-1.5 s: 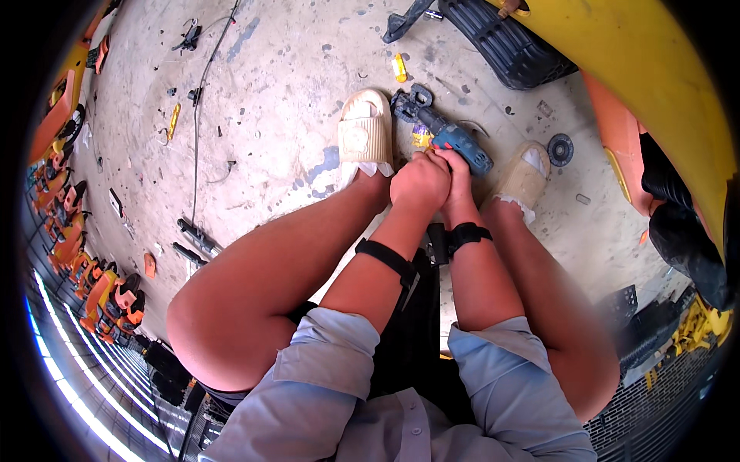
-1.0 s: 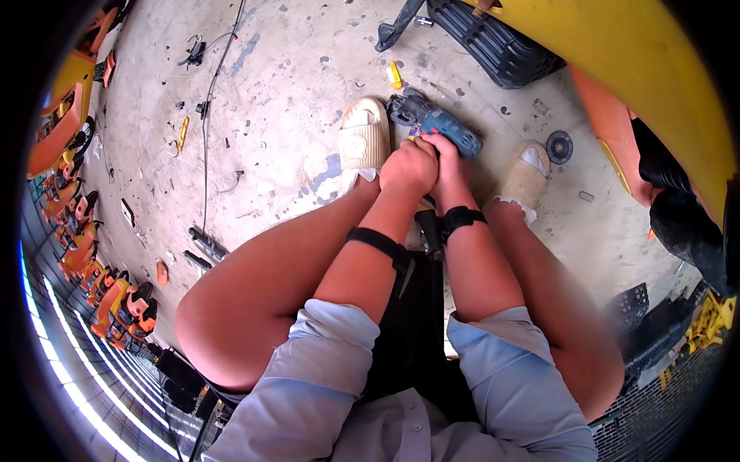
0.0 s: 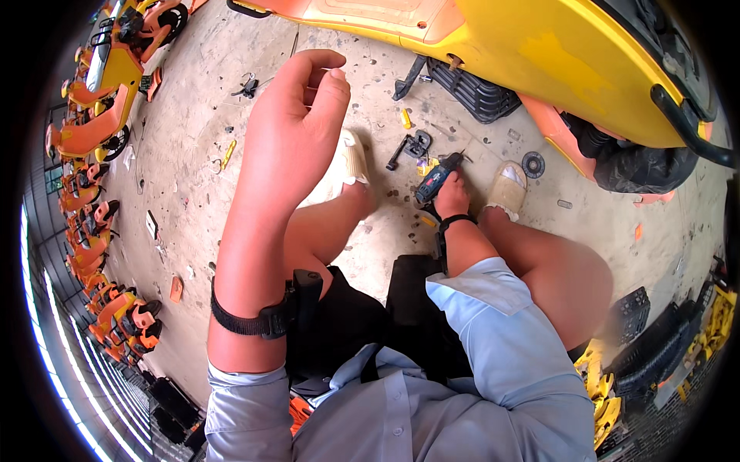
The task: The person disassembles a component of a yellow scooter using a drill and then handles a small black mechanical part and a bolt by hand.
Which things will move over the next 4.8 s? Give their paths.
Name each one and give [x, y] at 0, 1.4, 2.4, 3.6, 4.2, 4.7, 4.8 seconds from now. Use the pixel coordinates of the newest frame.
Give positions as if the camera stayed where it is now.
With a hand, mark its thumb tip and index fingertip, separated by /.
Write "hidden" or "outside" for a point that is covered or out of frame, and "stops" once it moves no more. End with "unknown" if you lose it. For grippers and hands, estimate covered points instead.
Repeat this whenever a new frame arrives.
blue and black cordless drill: [435, 180] [392, 209] stops
black plastic pedal: [419, 143] [410, 141] [422, 158] [399, 168] [403, 172] [393, 183] [393, 182]
black crank arm with spindle: [398, 152] hidden [443, 103] [446, 121] [441, 127] [436, 131] [436, 130]
left hand: [345, 77]/[344, 67] [346, 99]/[342, 105] [396, 71]/[399, 111] [408, 88]/[406, 116] [420, 107]/[422, 126] [421, 116]/[421, 133] [421, 116]/[424, 131]
right hand: [446, 185]/[452, 179] [416, 133]/[428, 116] [405, 187]/[417, 184] [387, 194]/[395, 192] [391, 202]/[404, 201] [382, 212]/[400, 211] [380, 212]/[398, 211]

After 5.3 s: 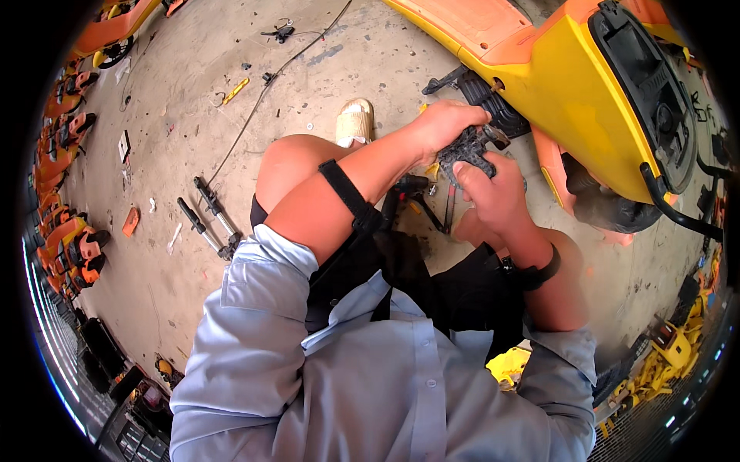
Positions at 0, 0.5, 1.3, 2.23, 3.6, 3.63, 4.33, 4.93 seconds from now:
black plastic pedal: [466, 155] [451, 156] [485, 103] [477, 108] [454, 120] [453, 121] [452, 107] [446, 99]
black crank arm with spindle: [496, 135] [482, 128] [500, 155] [492, 166] [478, 125] [476, 125] [467, 109] [471, 106]
left hand: [489, 114]/[483, 127] [482, 90]/[465, 118] [502, 138]/[499, 119] [498, 143]/[488, 121] [462, 108]/[455, 113] [461, 107]/[454, 112] [455, 86]/[447, 91] [457, 86]/[447, 87]
right hand: [456, 166]/[461, 177] [491, 161]/[511, 110] [504, 139]/[483, 134] [513, 117]/[482, 151] [458, 145]/[483, 129] [458, 144]/[483, 128] [463, 123]/[483, 116] [447, 115]/[469, 123]

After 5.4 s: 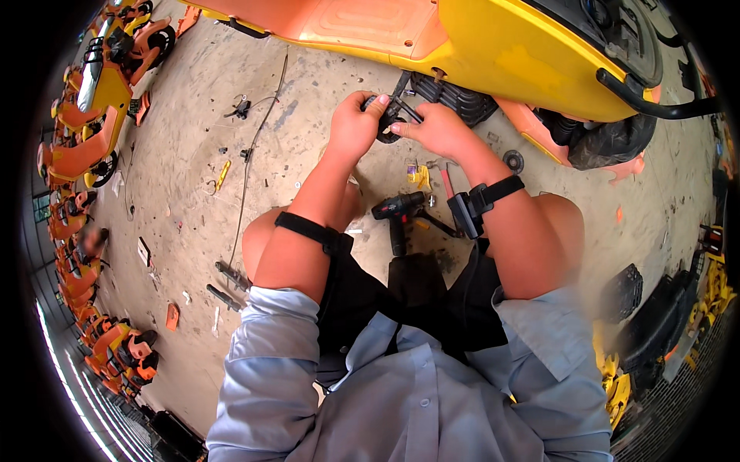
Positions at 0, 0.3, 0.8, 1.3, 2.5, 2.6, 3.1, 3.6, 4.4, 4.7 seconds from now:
black plastic pedal: [385, 117] [381, 116] [377, 117] [377, 117] hidden hidden hidden [400, 170] hidden hidden
left hand: [386, 97]/[381, 103] [382, 93]/[377, 99] [379, 93]/[372, 98] [373, 91]/[371, 100] [279, 108]/[274, 100] [264, 102]/[260, 96] [248, 84]/[256, 76] [248, 106]/[248, 99] [336, 44]/[345, 44] [319, 48]/[325, 45]
right hand: [391, 129]/[417, 132] [390, 126]/[416, 134] [391, 121]/[422, 127] [393, 119]/[419, 124] [404, 169]/[409, 167] [403, 165]/[409, 163] [401, 156]/[409, 155] [407, 158]/[411, 159] [404, 159]/[408, 167] [403, 160]/[409, 173]

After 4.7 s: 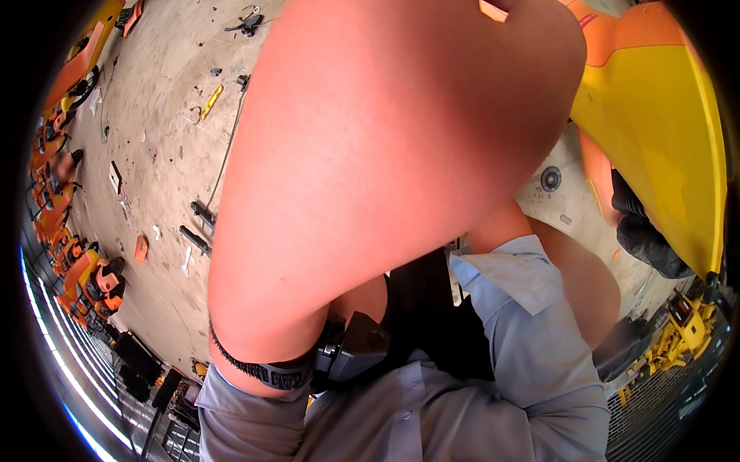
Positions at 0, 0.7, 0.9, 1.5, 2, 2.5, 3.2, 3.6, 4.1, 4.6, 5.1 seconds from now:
black crank arm with spindle: hidden hidden hidden hidden hidden hidden hidden hidden [535, 158] [642, 247] [639, 261]
left hand: [542, 39]/[522, 20] [531, 108]/[512, 81] [531, 106]/[509, 77] [543, 121]/[519, 94] [562, 124]/[539, 93] [557, 127]/[518, 95] [548, 80]/[515, 78] [572, 35]/[542, 33] outside/[452, 34] [567, 242]/[583, 108] [557, 252]/[579, 172]
right hand: [442, 138]/[444, 156] [427, 170]/[433, 178] [429, 174]/[430, 183] [435, 170]/[441, 170] [432, 161]/[436, 170] [434, 162]/[431, 167] [445, 173]/[445, 171] [451, 188]/[454, 186] [531, 162]/[529, 179] [611, 272]/[600, 277] [599, 285]/[588, 285]

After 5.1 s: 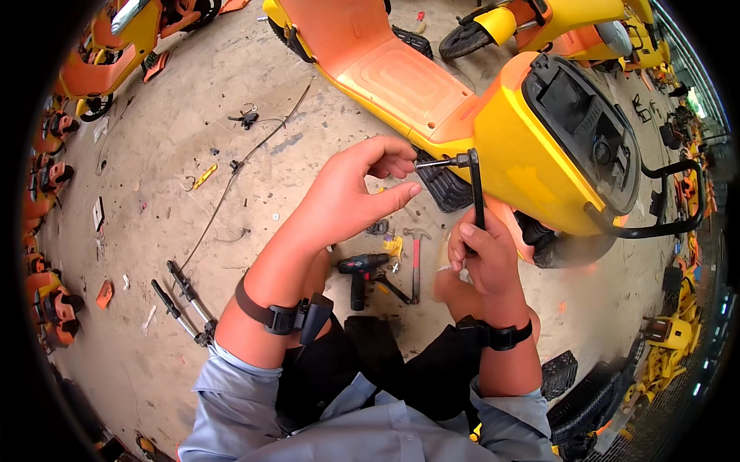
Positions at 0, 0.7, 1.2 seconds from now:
black crank arm with spindle: [476, 194] [496, 211] [489, 205]
left hand: [414, 193]/[412, 156] [448, 200]/[445, 178] [438, 185]/[436, 165]
right hand: [464, 223]/[463, 233] [482, 249]/[477, 250] [481, 230]/[479, 241]

